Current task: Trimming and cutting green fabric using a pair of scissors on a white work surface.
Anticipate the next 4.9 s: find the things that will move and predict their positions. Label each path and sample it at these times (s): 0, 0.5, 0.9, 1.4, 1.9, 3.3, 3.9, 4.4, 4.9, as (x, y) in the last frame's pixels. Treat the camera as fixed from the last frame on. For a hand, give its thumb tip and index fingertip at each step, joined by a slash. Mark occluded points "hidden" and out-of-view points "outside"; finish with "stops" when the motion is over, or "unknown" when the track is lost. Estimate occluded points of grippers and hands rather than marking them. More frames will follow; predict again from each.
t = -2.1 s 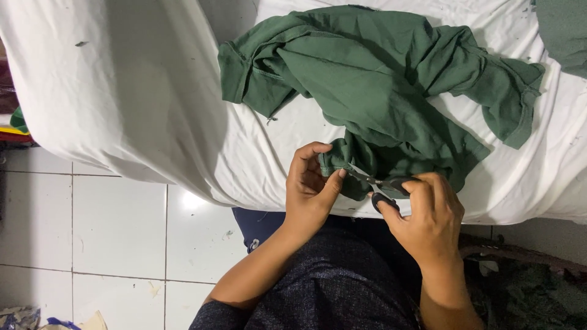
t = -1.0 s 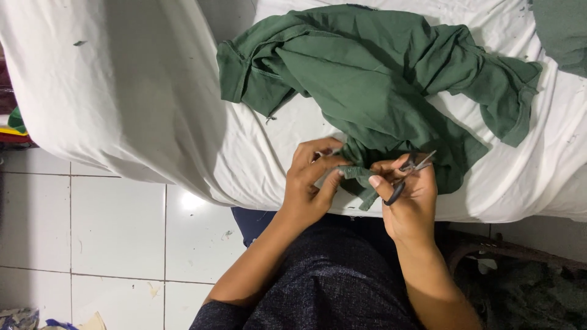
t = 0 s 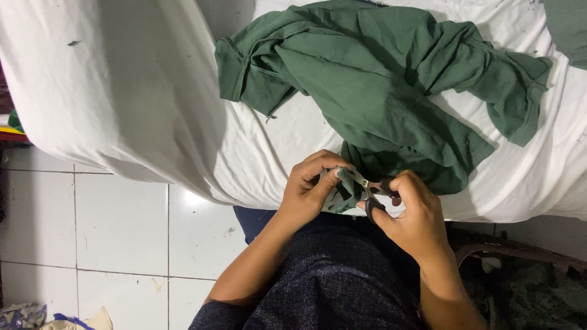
green fabric garment: (382, 92) (382, 92) (382, 94) (381, 94) (381, 95) (380, 94) (381, 89) (384, 72) (380, 76)
black-handled scissors: (371, 190) (372, 191) (373, 191) (372, 191) (374, 190) (421, 176) (379, 124) (486, 87) (380, 163)
left hand: (345, 168)/(354, 167) (344, 172)/(351, 174) (344, 174)/(349, 177) (339, 175)/(346, 179) (339, 177)/(345, 179) (349, 172)/(344, 164) (325, 163)/(330, 159) (237, 133)/(237, 142) (276, 155)/(284, 155)
right hand: (373, 202)/(388, 193) (370, 199)/(394, 191) (374, 190)/(397, 191) (372, 194)/(395, 191) (381, 189)/(398, 191) (383, 177)/(410, 167) (366, 136)/(404, 113) (456, 75)/(489, 83) (347, 169)/(382, 151)

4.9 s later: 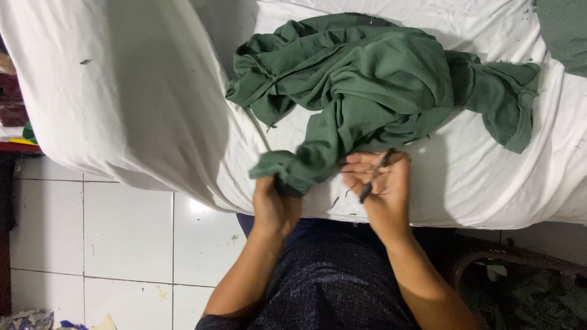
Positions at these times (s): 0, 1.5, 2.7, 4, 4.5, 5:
black-handled scissors: (377, 172) (345, 181) (364, 203) (375, 191) (368, 200) (371, 205)
left hand: (277, 165)/(285, 165) (337, 189)/(320, 169) (338, 185)/(327, 166) (342, 186)/(332, 166) (343, 181)/(336, 167) (340, 181)/(334, 169)
right hand: (346, 178)/(379, 160) (340, 181)/(359, 174) (365, 218)/(384, 210) (358, 199)/(381, 192) (360, 206)/(383, 208) (370, 219)/(389, 217)

